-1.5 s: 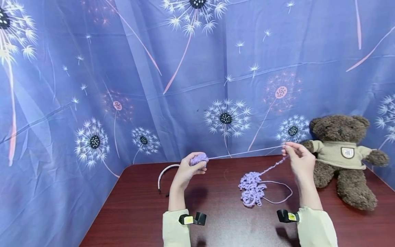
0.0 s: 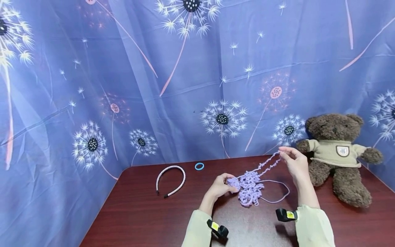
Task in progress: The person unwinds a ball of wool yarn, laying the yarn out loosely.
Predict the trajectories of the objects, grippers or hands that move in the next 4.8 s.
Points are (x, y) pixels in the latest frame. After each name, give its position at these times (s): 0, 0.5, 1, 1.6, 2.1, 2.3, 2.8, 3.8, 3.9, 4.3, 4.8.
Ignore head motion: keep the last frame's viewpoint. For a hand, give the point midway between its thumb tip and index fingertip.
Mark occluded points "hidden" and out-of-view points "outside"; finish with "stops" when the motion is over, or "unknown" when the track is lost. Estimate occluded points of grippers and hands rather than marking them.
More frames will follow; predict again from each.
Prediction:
lavender ball of wool yarn: (233, 184) (222, 175) (222, 168) (217, 165) (212, 161) (212, 161) (208, 162) stops
left hand: (238, 185) (228, 173) (227, 165) (226, 165) (218, 161) (216, 160) (213, 158) stops
right hand: (283, 150) (289, 150) (254, 149) (227, 164) (244, 154) (250, 152) (266, 148) (274, 147) (264, 148) (235, 156) (231, 160)

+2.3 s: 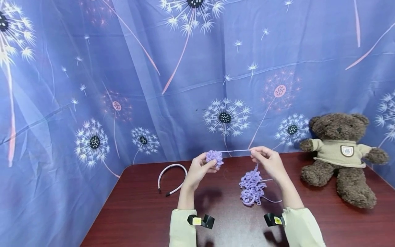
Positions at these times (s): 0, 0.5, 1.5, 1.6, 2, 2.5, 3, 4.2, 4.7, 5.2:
lavender ball of wool yarn: (214, 160) (211, 161) (208, 159) (209, 159) (213, 159) (211, 159) (205, 158) (204, 157) (200, 156) (197, 157)
left hand: (219, 159) (216, 157) (214, 155) (215, 155) (218, 156) (216, 155) (211, 154) (210, 155) (206, 154) (202, 154)
right hand: (253, 152) (269, 147) (277, 146) (267, 147) (238, 155) (234, 160) (252, 152) (285, 145) (289, 146) (282, 147)

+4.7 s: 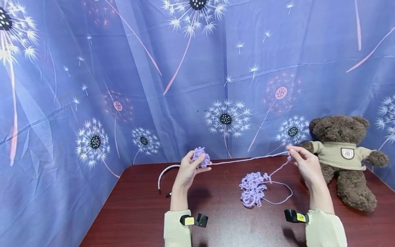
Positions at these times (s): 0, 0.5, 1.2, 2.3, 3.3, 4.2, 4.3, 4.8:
lavender ball of wool yarn: (201, 157) (198, 157) (188, 155) (215, 159) (213, 162) (209, 157) (208, 157) (203, 157)
left hand: (207, 155) (203, 155) (192, 154) (219, 157) (210, 156) (213, 157) (212, 156) (207, 155)
right hand: (290, 148) (283, 148) (299, 150) (226, 166) (264, 148) (269, 148) (273, 147) (295, 146)

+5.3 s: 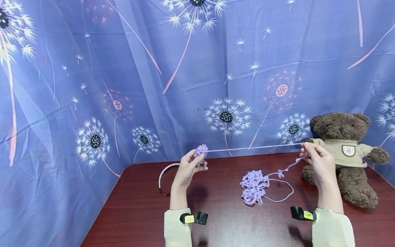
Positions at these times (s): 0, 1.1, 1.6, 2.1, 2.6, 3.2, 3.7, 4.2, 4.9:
lavender ball of wool yarn: (201, 152) (215, 154) (218, 156) (211, 157) (209, 156) (205, 154) (195, 151) (188, 147) (192, 151)
left hand: (206, 154) (219, 158) (221, 159) (213, 157) (210, 154) (207, 154) (200, 150) (192, 148) (194, 149)
right hand: (305, 144) (244, 152) (233, 161) (245, 153) (263, 146) (270, 145) (284, 143) (289, 144) (286, 146)

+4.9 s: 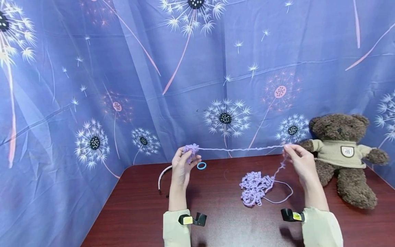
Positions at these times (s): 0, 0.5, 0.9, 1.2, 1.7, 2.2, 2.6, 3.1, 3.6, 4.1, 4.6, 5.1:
lavender ball of wool yarn: (191, 152) (212, 154) (219, 157) (215, 156) (203, 157) (205, 158) (204, 156) (199, 153) (191, 153) (187, 154) (204, 156) (216, 157)
left hand: (193, 150) (213, 155) (221, 156) (217, 155) (206, 152) (207, 155) (202, 153) (196, 153) (188, 153) (185, 153) (201, 153) (212, 154)
right hand: (285, 146) (234, 159) (228, 163) (234, 159) (250, 152) (263, 147) (273, 145) (277, 144) (287, 144) (294, 144) (273, 147) (231, 159)

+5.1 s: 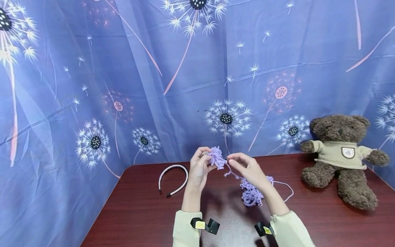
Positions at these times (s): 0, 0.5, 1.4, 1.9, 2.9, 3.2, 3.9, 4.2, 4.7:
lavender ball of wool yarn: (217, 157) (223, 157) (206, 156) (197, 156) (194, 155) (202, 156) (212, 156) (213, 157) (205, 160)
left hand: (213, 154) (224, 156) (210, 153) (201, 153) (198, 152) (205, 153) (215, 155) (217, 155) (206, 154)
right hand: (232, 159) (230, 162) (240, 156) (262, 147) (283, 146) (265, 148) (226, 164) (225, 165) (239, 157)

